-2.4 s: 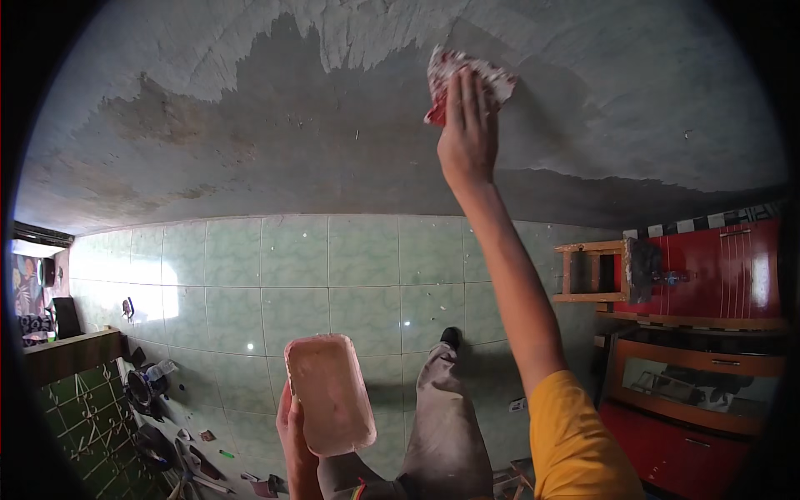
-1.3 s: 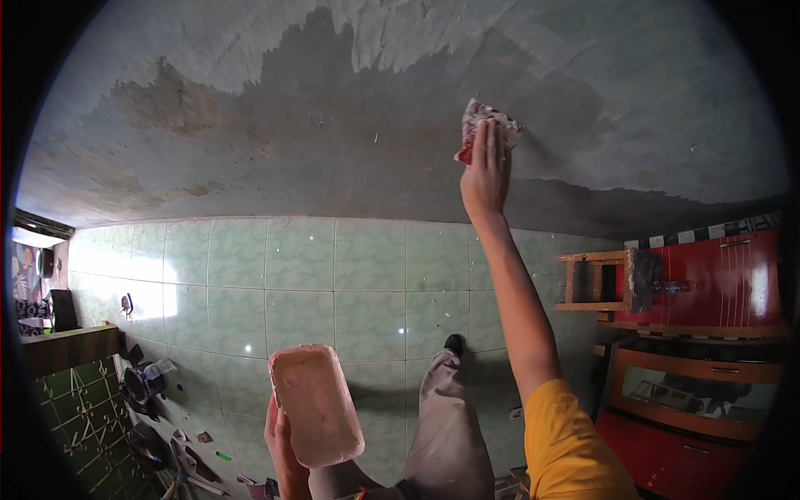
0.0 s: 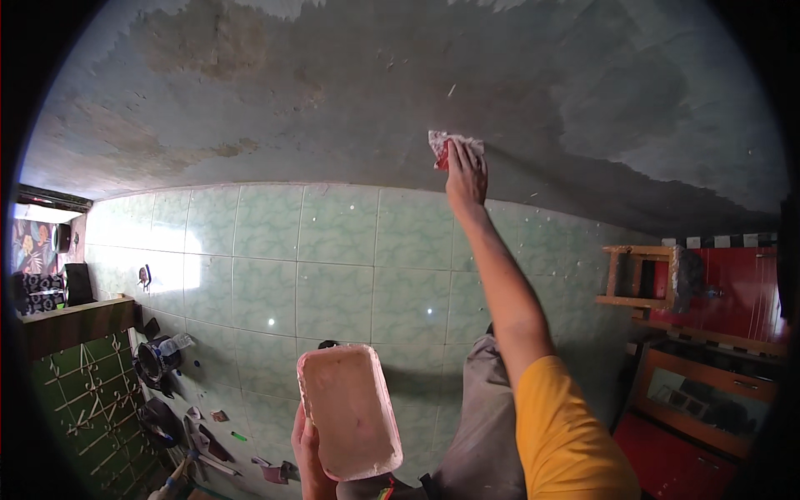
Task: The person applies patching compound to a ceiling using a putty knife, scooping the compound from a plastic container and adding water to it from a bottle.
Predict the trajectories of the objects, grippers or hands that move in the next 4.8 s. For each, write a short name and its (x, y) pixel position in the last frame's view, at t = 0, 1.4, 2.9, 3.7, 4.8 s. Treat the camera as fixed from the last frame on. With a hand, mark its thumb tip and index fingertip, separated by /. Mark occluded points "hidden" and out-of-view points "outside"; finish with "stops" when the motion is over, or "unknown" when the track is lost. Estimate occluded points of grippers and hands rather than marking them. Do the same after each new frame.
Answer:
red putty knife: (451, 149) (747, 413) hidden (742, 325) (619, 227)
pink plastic container: (349, 411) outside hidden hidden (385, 251)

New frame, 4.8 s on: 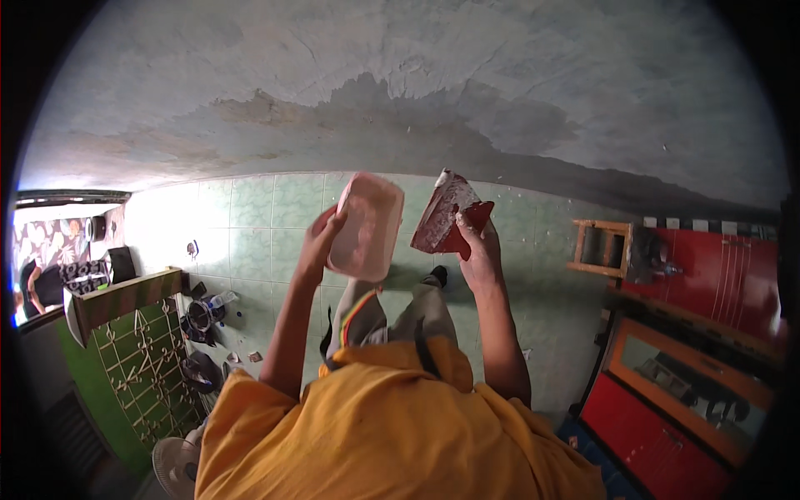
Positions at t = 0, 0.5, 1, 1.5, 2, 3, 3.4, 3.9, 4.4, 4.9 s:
red putty knife: (449, 219) (454, 116) (455, 101) (444, 109) (431, 111) (451, 129) (454, 113) (453, 109) (465, 98) (455, 111)
pink plastic container: (365, 226) (364, 280) (361, 302) (364, 306) (359, 304) (372, 303) (366, 305) (366, 306) stops
left hand: (340, 210)/(345, 203) (336, 278)/(349, 270) (341, 300)/(346, 289) (344, 305)/(347, 294) (340, 304)/(342, 292) (353, 302)/(354, 291) (346, 303)/(349, 293) unknown
right hand: (460, 215)/(459, 203) (455, 132)/(455, 111) (455, 117)/(453, 97) (441, 125)/(438, 104) (431, 124)/(425, 104) (454, 141)/(448, 122) (458, 130)/(454, 106) (453, 127)/(453, 105) (462, 119)/(462, 95) (458, 128)/(456, 105)

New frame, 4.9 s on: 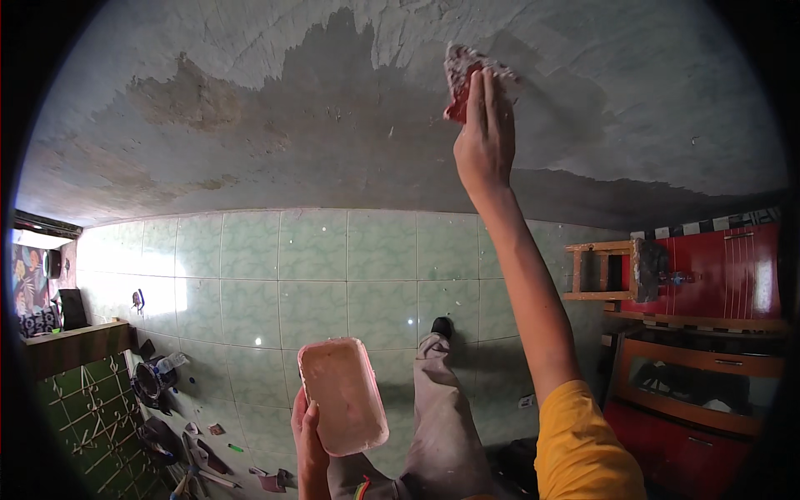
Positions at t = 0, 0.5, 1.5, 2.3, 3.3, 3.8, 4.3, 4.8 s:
red putty knife: (472, 81) (476, 82) outside outside (694, 465) (729, 319) (716, 305) (698, 304)
pink plastic container: (342, 396) (331, 392) (197, 473) (355, 488) (525, 356) (701, 311) (696, 299) (695, 289)
left hand: (311, 399)/(316, 378) (299, 397)/(305, 373) (129, 487)/(137, 389) outside/(225, 394) outside/(353, 247) (704, 357)/(672, 271) (705, 299)/(684, 270) (701, 280)/(685, 267)
right hand: (474, 109)/(478, 70) (475, 112)/(478, 71) outside outside outside/(710, 431) (725, 336)/(732, 311) (714, 305)/(726, 282) (708, 303)/(701, 296)

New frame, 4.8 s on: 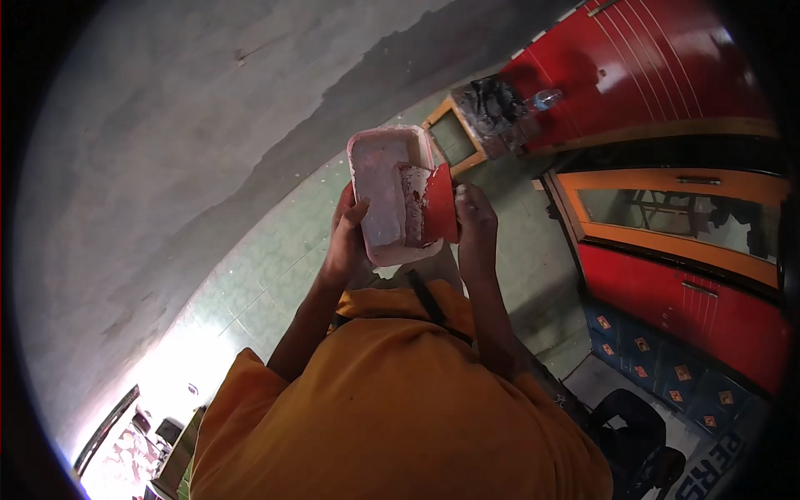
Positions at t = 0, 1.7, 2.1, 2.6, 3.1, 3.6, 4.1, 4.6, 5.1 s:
red putty knife: (428, 205) (527, 131) (527, 128) (525, 129) (525, 129) (525, 133) (516, 138) (524, 132) (544, 118)
pink plastic container: (395, 195) (510, 131) (510, 129) (509, 130) (509, 131) (508, 134) (499, 138) (506, 132) (525, 120)
clear plastic water bottle: (541, 101) (554, 158) (543, 159) (540, 161) (541, 163) (564, 144) (544, 107) (539, 103) (536, 105)
left hand: (362, 200)/(373, 172) (502, 139)/(494, 125) (505, 138)/(493, 124) (503, 137)/(491, 124) (503, 140)/(492, 127) (500, 140)/(490, 126) (488, 142)/(480, 132) (496, 137)/(488, 127) (519, 132)/(503, 114)
right hand: (455, 189)/(449, 177) (543, 174)/(551, 143) (531, 168)/(536, 143) (529, 170)/(533, 145) (529, 170)/(536, 145) (553, 161)/(561, 130) (532, 112)/(547, 96) (531, 108)/(542, 90) (548, 126)/(551, 121)

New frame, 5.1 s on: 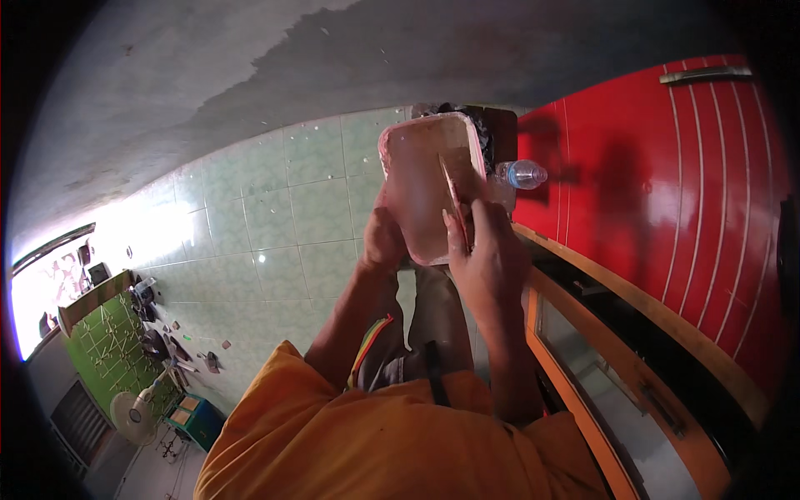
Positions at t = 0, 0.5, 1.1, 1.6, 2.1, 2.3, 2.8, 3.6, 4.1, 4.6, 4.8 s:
red putty knife: (454, 200) (370, 204) (315, 177) (314, 168) (187, 177) (142, 210) (138, 209) (111, 168) (93, 188) (84, 200) (92, 209)
pink plastic container: (432, 187) (368, 183) (341, 170) (326, 175) (200, 191) (166, 199) (151, 209) (127, 190) (100, 207) stops
left hand: (390, 202)/(413, 163) (316, 211)/(344, 152) (299, 192)/(318, 147) (280, 202)/(295, 151) (171, 220)/(188, 168) (145, 224)/(160, 178) (134, 229)/(146, 190) (111, 212)/(124, 176) (90, 217)/(101, 188) (88, 221)/(99, 193) (89, 221)/(98, 196)
right hand: (449, 216)/(468, 210) (378, 220)/(376, 177) (316, 191)/(336, 180) (322, 197)/(319, 158) (194, 195)/(193, 165) (142, 220)/(148, 205) (139, 217)/(142, 203) (111, 178)/(116, 167) (94, 192)/(93, 182) (84, 207)/(86, 198) (91, 214)/(93, 205)

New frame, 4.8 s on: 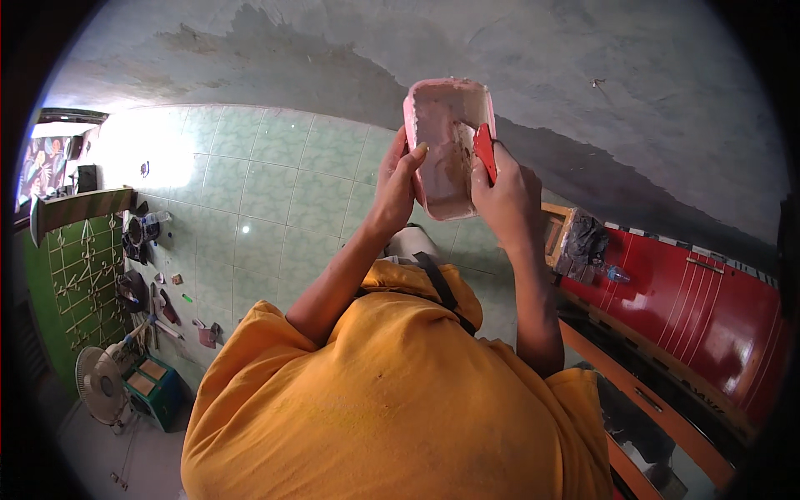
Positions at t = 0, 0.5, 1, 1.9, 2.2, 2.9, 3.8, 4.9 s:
red putty knife: (476, 149) (454, 146) (461, 128) (273, 73) (275, 65) (294, 83) (260, 97) (181, 63)
pink plastic container: (449, 149) (449, 158) (442, 138) (284, 83) (273, 87) (279, 102) (265, 109) (188, 71)
left hand: (419, 142)/(426, 118) (418, 152)/(434, 138) (414, 132)/(426, 115) (250, 88)/(278, 69) (237, 88)/(266, 68) (240, 106)/(270, 80) (228, 118)/(256, 90) (163, 76)/(194, 55)
right hand: (476, 155)/(481, 147) (452, 153)/(463, 150) (457, 135)/(465, 131) (271, 81)/(286, 75) (272, 71)/(287, 66) (287, 87)/(301, 83) (258, 107)/(274, 102) (182, 64)/(194, 62)

